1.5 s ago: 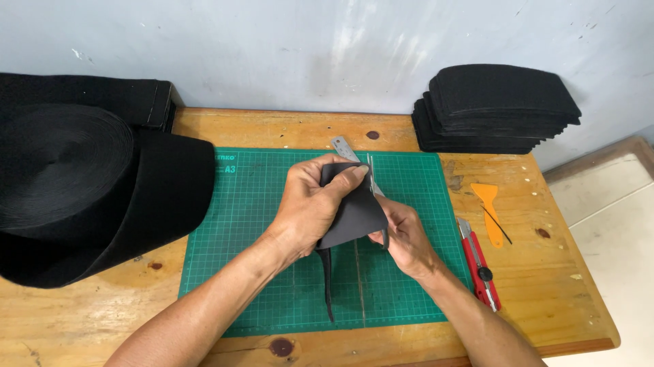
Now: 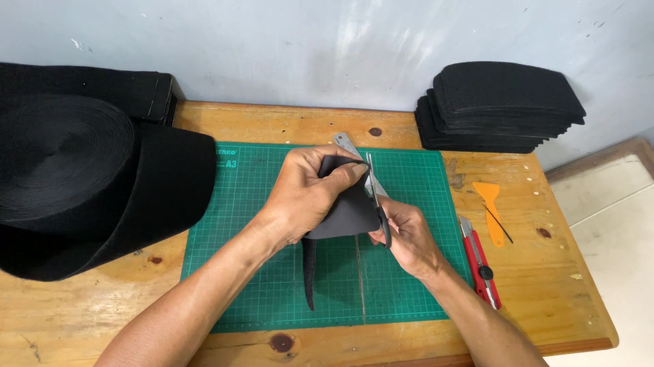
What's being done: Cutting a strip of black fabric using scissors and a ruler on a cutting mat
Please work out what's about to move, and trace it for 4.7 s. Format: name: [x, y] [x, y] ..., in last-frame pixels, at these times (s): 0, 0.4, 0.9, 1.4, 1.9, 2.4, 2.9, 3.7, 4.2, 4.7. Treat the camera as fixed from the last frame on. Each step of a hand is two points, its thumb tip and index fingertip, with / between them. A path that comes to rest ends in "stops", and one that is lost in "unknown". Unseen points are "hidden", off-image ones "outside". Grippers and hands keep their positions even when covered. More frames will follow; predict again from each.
black fabric strip: [344, 216] [343, 220] [341, 220] [325, 218] [322, 216] [321, 215] [313, 202] [300, 222] [321, 226] [330, 207]
black-handled scissors: [378, 204] [380, 205] [377, 204] [374, 207] [373, 207] [383, 191] [423, 165] [399, 180] [401, 184] [420, 164]
left hand: [357, 166]/[367, 166] [357, 171]/[369, 171] [356, 171]/[365, 171] [351, 173]/[362, 173] [347, 172]/[357, 174] [346, 171]/[357, 170] [332, 159]/[334, 163] [327, 184]/[330, 185] [349, 187]/[351, 186] [321, 196]/[318, 186]
right hand: [364, 223]/[369, 238] [363, 223]/[364, 237] [371, 219]/[373, 236] [365, 221]/[372, 239] [363, 217]/[373, 236] [380, 202]/[378, 225] [412, 177]/[395, 171] [393, 185]/[398, 181] [381, 199]/[389, 167] [401, 182]/[419, 164]

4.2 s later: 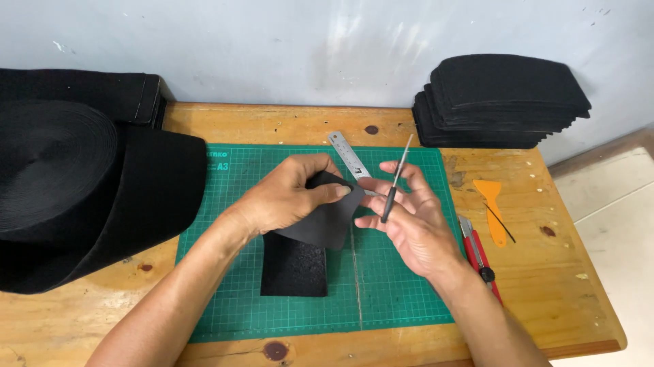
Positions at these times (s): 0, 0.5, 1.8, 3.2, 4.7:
black fabric strip: [312, 230] [322, 210] [317, 183] [307, 223] [320, 249]
black-handled scissors: [394, 186] [416, 164] [452, 145] [371, 200] [374, 203]
left hand: [340, 189]/[343, 188] [312, 199]/[309, 189] [277, 141]/[267, 124] [339, 153]/[331, 136] [355, 164]/[341, 157]
right hand: [373, 202]/[382, 168] [396, 183]/[414, 163] [425, 158]/[437, 157] [361, 217]/[367, 229] [365, 225]/[371, 236]

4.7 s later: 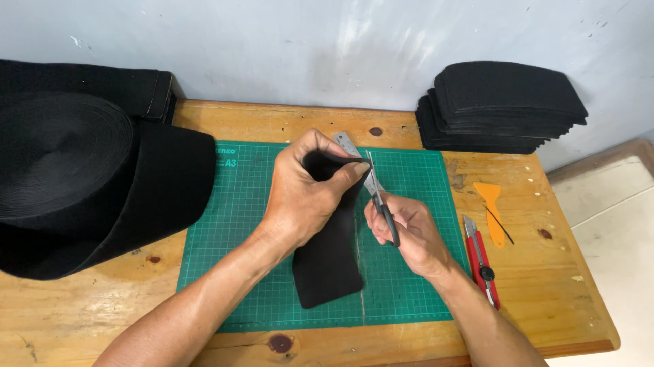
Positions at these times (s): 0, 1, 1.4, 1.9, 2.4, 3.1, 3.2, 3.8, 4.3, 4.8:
black fabric strip: [329, 243] [339, 253] [338, 255] [329, 248] [311, 244] [291, 241] [288, 241] [286, 241] [281, 239] [279, 239]
black-handled scissors: [380, 201] [379, 205] [380, 207] [378, 204] [374, 205] [369, 210] stops
left hand: [364, 162]/[351, 155] [367, 171]/[354, 165] [368, 172]/[357, 166] [369, 172]/[359, 162] [366, 172]/[358, 161] [354, 181]/[345, 158] [352, 183]/[342, 161] [347, 187]/[339, 168] [347, 189]/[340, 168] [343, 192]/[337, 170]
right hand: [371, 222]/[376, 233] [367, 222]/[369, 236] [363, 222]/[367, 237] [366, 224]/[364, 238] [366, 228]/[366, 241] [364, 233]/[369, 246] [364, 233]/[369, 246] [363, 229]/[367, 246] [362, 233]/[369, 250] [363, 232]/[372, 249]

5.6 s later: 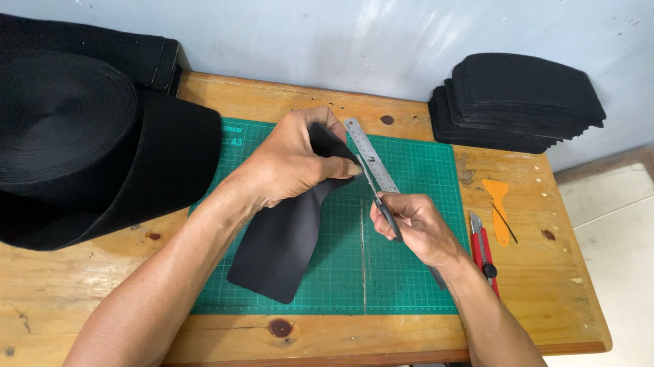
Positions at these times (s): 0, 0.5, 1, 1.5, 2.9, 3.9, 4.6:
black fabric strip: [286, 224] [327, 211] [337, 218] [349, 224] [356, 235] stops
black-handled scissors: [379, 200] [426, 171] [402, 184] [394, 189] [388, 192] stops
left hand: [360, 172]/[351, 149] [370, 146]/[359, 128] [374, 149]/[360, 135] [388, 157]/[373, 132] [387, 157]/[363, 155] stops
right hand: [369, 219]/[383, 238] [417, 183]/[408, 207] [390, 198]/[390, 214] [388, 202]/[380, 218] [378, 208]/[383, 226] stops

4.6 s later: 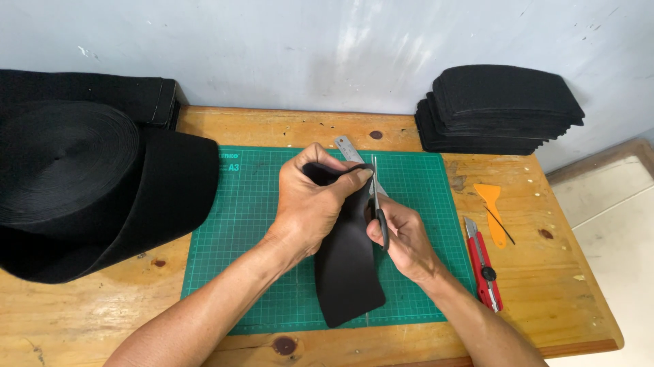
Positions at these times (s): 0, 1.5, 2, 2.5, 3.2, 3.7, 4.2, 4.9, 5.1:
black fabric strip: [345, 250] [311, 233] [304, 235] [294, 236] [288, 237] [288, 234] [303, 257] [313, 229] [331, 214]
black-handled scissors: [377, 206] [375, 206] [375, 206] [373, 209] [371, 208] [376, 201] [395, 186] [386, 184] [383, 187]
left hand: [368, 171]/[347, 171] [354, 175]/[338, 154] [351, 177]/[337, 154] [347, 181]/[335, 155] [340, 183]/[330, 155] [343, 178]/[332, 153] [370, 211]/[366, 176] [345, 168]/[350, 176] [342, 169]/[339, 172]
right hand: [366, 219]/[374, 237] [368, 224]/[374, 241] [367, 227]/[375, 243] [364, 229]/[376, 244] [361, 229]/[382, 246] [366, 213]/[383, 236] [379, 209]/[391, 189] [372, 209]/[386, 189] [367, 211]/[386, 190]

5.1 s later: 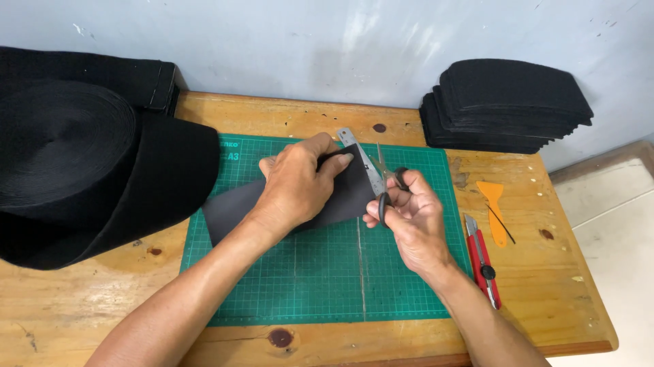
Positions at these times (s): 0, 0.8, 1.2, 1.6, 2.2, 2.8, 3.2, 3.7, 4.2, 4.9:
black fabric strip: [332, 207] [323, 243] [349, 220] [357, 220] [340, 187] [342, 190] [341, 191] [351, 197] [359, 205] [358, 207]
black-handled scissors: [386, 181] [402, 176] [416, 171] [414, 169] [382, 193] [383, 195] [383, 196] [383, 196] [386, 201] [385, 201]
left hand: [345, 161]/[342, 164] [371, 211]/[362, 206] [373, 212]/[371, 193] [377, 190]/[383, 188] [356, 155]/[368, 154] [358, 158]/[371, 157] [357, 160]/[370, 159] [369, 169]/[379, 166] [378, 168]/[386, 168] [376, 167]/[386, 166]
right hand: [369, 205]/[389, 184] [382, 198]/[401, 181] [390, 189]/[416, 175] [392, 188]/[411, 178] [375, 213]/[381, 225] [371, 212]/[381, 228] [369, 213]/[379, 228] [375, 216]/[376, 230] [378, 215]/[372, 228] [376, 216]/[371, 228]

